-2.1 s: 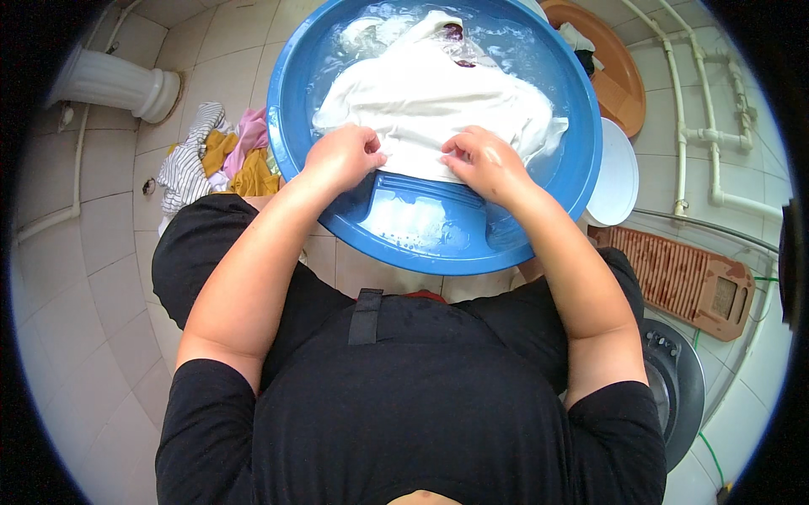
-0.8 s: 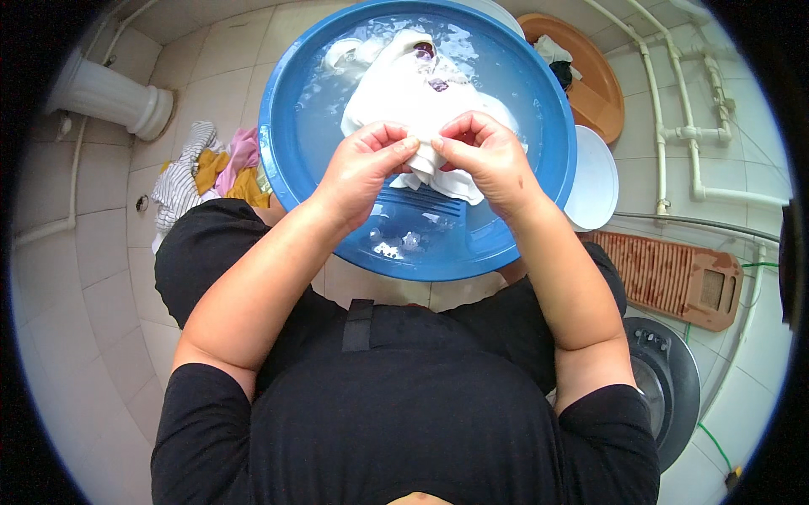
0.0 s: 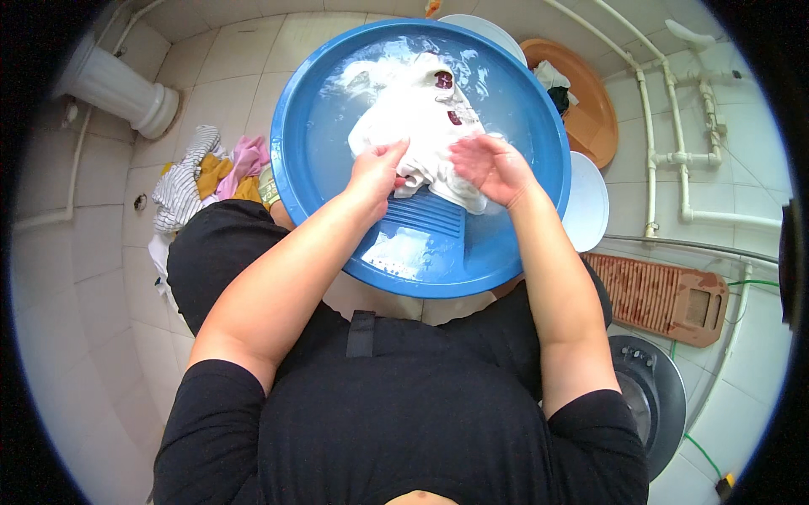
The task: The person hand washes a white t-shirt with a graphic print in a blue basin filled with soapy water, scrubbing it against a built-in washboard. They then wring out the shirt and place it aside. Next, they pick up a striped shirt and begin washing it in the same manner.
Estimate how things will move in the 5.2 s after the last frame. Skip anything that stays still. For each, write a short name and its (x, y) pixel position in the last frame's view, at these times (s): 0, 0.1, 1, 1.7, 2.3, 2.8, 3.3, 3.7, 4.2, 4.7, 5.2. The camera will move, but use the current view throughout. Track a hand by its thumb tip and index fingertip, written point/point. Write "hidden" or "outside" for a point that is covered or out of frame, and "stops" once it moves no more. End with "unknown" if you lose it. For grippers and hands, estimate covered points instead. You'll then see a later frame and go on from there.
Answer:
white t-shirt with maroon print: (415, 126) (413, 123) (436, 132) (442, 129) (427, 143) (423, 142) (430, 134) (437, 132) (436, 128) (441, 137) (429, 146)
left hand: (405, 142)/(404, 149) (413, 150)/(412, 154) (398, 108)/(411, 114) (399, 141)/(418, 149) (390, 123)/(415, 138) (371, 117)/(392, 130) (366, 104)/(391, 122) (400, 128)/(418, 144) (401, 133)/(418, 149) (383, 134)/(397, 155) (366, 123)/(387, 141)
right hand: (481, 136)/(465, 142) (468, 135)/(449, 139) (441, 140)/(444, 142) (411, 149)/(415, 163) (467, 121)/(462, 139) (480, 127)/(465, 128) (427, 145)/(426, 146) (414, 137)/(418, 156) (406, 148)/(408, 161) (381, 169)/(386, 174) (504, 141)/(486, 140)

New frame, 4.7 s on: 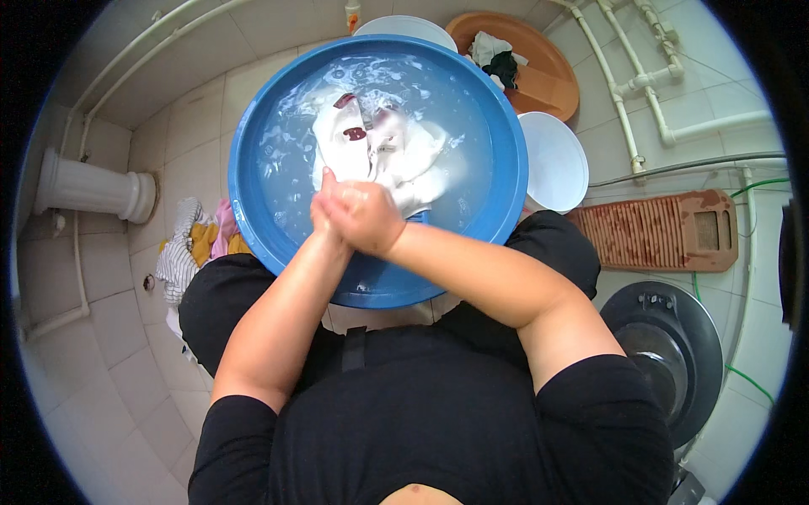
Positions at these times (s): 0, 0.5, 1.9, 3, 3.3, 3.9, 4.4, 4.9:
white t-shirt with maroon print: (375, 151) (378, 160) (384, 157) (374, 146) (368, 157) (373, 153) (367, 153) (359, 146)
left hand: (326, 166)/(344, 181) (309, 161)/(334, 170) (326, 154)/(327, 151) (337, 171)/(356, 180) (283, 131)/(304, 135) (375, 195)/(368, 183) (375, 161)/(377, 165) (352, 155)/(371, 157)
right hand: (324, 203)/(333, 204) (453, 128)/(435, 134) (464, 127)/(455, 130) (332, 189)/(343, 199) (435, 115)/(439, 124) (439, 144)/(455, 128) (410, 138)/(416, 137) (360, 160)/(370, 169)

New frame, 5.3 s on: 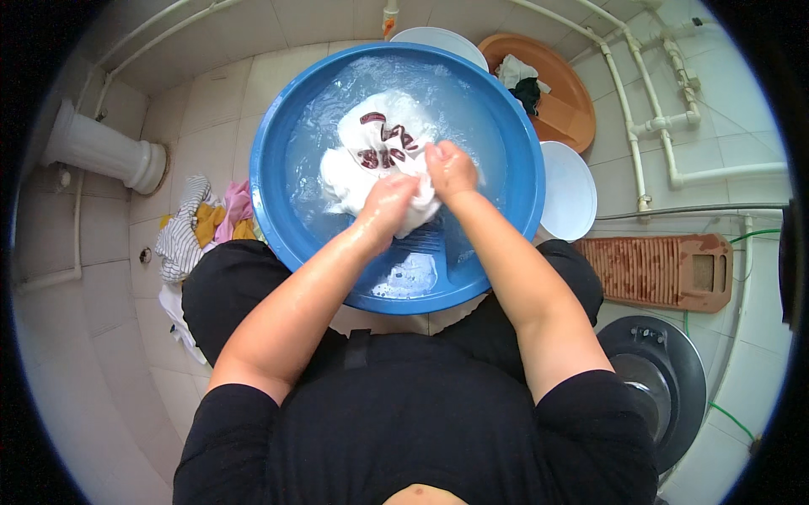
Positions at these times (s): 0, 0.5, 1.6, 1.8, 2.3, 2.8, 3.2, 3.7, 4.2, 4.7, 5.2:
white t-shirt with maroon print: (382, 154) (388, 157) (392, 169) (388, 165) (379, 158) (386, 158) (384, 163) (380, 156) (380, 155) (396, 183) (390, 181)
left hand: (416, 181)/(423, 191) (414, 180)/(400, 167) (373, 156)/(396, 160) (370, 154)/(383, 158) (372, 154)/(395, 164) (378, 161)/(398, 163) (379, 157)/(395, 161) (364, 167)/(386, 163) (378, 166)/(397, 168) (442, 225)/(447, 209) (356, 136)/(387, 142)
right hand: (427, 151)/(434, 152) (443, 155)/(448, 147) (450, 143)/(458, 156) (445, 167)/(459, 173) (347, 220)/(360, 220) (395, 158)/(405, 167) (448, 166)/(461, 170) (346, 219)/(360, 211) (381, 172)/(390, 175) (417, 169)/(426, 148) (387, 171)/(378, 153)

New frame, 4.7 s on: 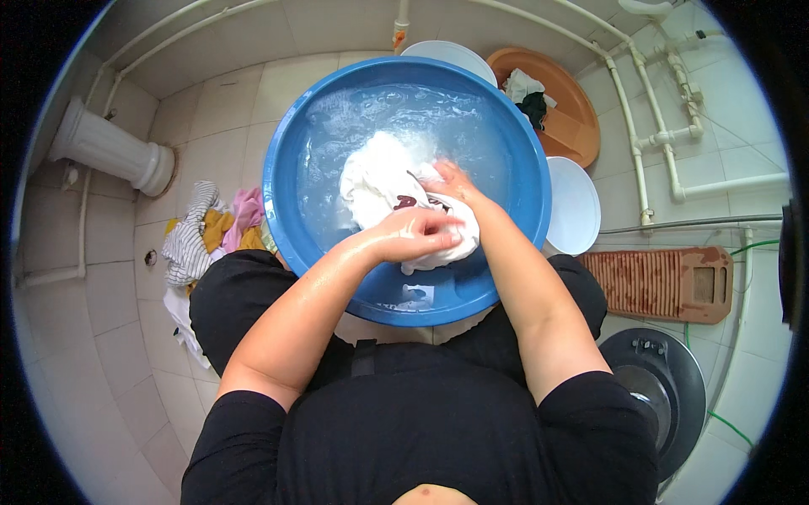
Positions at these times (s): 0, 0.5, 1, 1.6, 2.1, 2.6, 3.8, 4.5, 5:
white t-shirt with maroon print: (404, 196) (400, 194) (411, 202) (423, 189) (427, 193) (483, 75) (437, 120) (470, 71) (461, 115)
left hand: (450, 238)/(455, 222) (367, 149)/(397, 155) (396, 173)/(415, 175) (406, 180)/(401, 168) (386, 204)/(368, 177) (404, 226)/(389, 189) (422, 243)/(401, 199) (422, 183)/(360, 126) (376, 137)/(383, 125)
right hand: (424, 182)/(434, 161) (398, 184)/(389, 167) (408, 160)/(412, 166) (466, 154)/(483, 147) (475, 168)/(476, 169) unknown

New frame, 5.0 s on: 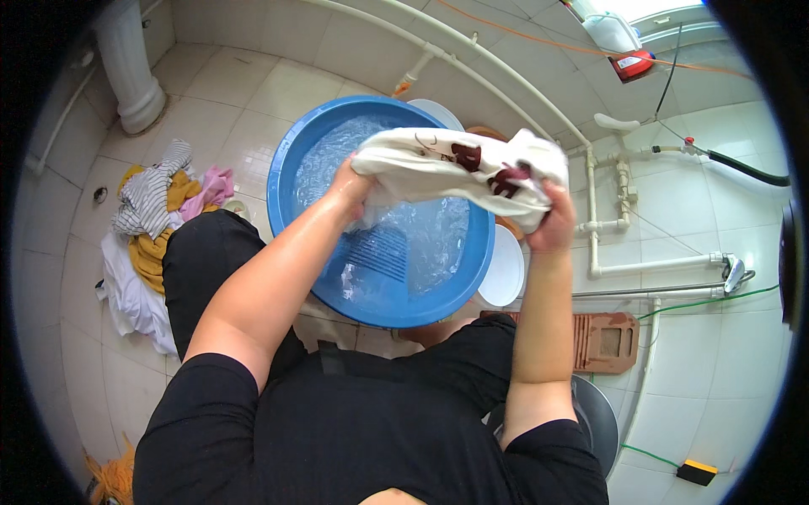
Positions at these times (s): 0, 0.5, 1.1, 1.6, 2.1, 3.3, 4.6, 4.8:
white t-shirt with maroon print: (461, 167) (397, 210) (371, 205) (364, 231) (361, 228) (340, 248) (491, 182) (491, 182)
left hand: (383, 161)/(390, 154) (414, 199)/(426, 188) (376, 162)/(395, 171) (387, 212)/(385, 196) (384, 201)/(391, 192) (373, 223)/(376, 222) (379, 196)/(380, 201) (384, 206)/(383, 211)
right hand: (544, 183)/(527, 153) (461, 207)/(410, 194) (455, 199)/(427, 188) (404, 244)/(396, 234) (433, 211)/(404, 212) (382, 240)/(392, 246) (469, 196)/(452, 187) (439, 196)/(421, 192)

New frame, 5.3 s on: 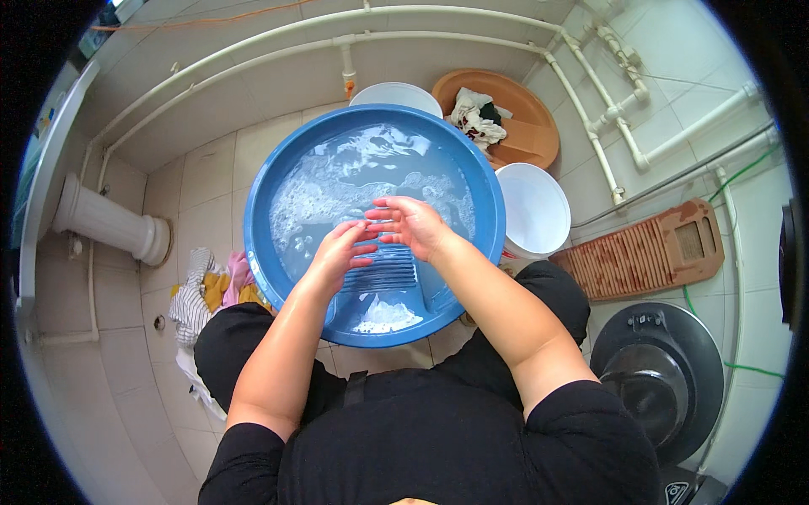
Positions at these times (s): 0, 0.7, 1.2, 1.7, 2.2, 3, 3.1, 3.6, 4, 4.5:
black and white striped shirt: (192, 300) (192, 300) (192, 300) (198, 310) (201, 303) (95, 220) (159, 156) (329, 225) (318, 233) (346, 211)
left hand: (361, 224)/(369, 225) (159, 208)/(163, 193) (236, 368)/(239, 366) (223, 323)/(216, 324) (211, 319)/(214, 321) unknown
right hand: (388, 199)/(375, 204) (369, 237)/(362, 217) (343, 256)/(336, 249) (340, 253)/(335, 247) (357, 255)/(355, 250) (367, 241)/(357, 222) (365, 239)/(361, 209) (425, 198)/(422, 194) (358, 253)/(348, 233) (461, 150)/(469, 146)

